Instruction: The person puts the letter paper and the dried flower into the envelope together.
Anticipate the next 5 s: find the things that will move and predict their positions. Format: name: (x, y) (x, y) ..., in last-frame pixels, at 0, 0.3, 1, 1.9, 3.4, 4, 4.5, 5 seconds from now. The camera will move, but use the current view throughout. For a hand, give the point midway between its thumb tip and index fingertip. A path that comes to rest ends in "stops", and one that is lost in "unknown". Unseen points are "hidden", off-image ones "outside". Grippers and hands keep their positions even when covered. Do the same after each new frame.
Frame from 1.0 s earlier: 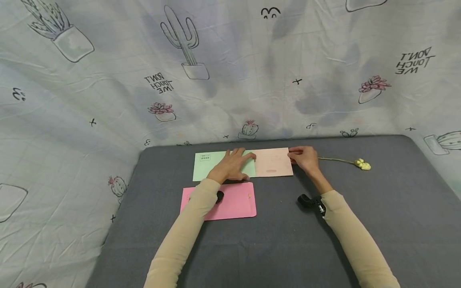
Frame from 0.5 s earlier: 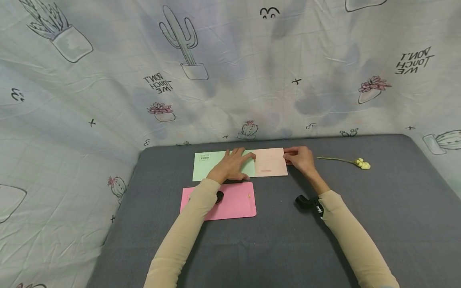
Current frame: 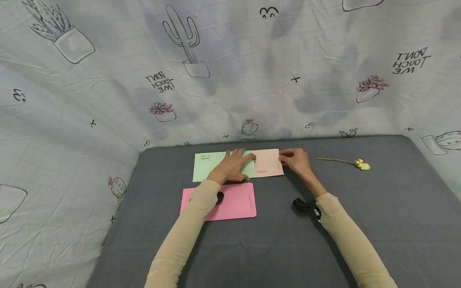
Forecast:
yellow dried flower: (358, 163) (358, 163) (358, 163) (358, 163) (358, 163) (355, 152) (354, 155) (351, 152)
right hand: (278, 156) (275, 156) (268, 156) (260, 153) (301, 154) (357, 152) stops

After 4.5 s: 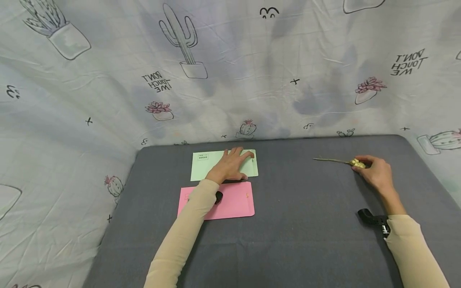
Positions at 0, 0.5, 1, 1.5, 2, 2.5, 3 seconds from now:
yellow dried flower: (353, 163) (350, 160) (335, 159) (323, 158) (314, 153) (297, 157) (290, 167)
right hand: (357, 162) (354, 161) (338, 160) (325, 160) (320, 156) (305, 158) (294, 163)

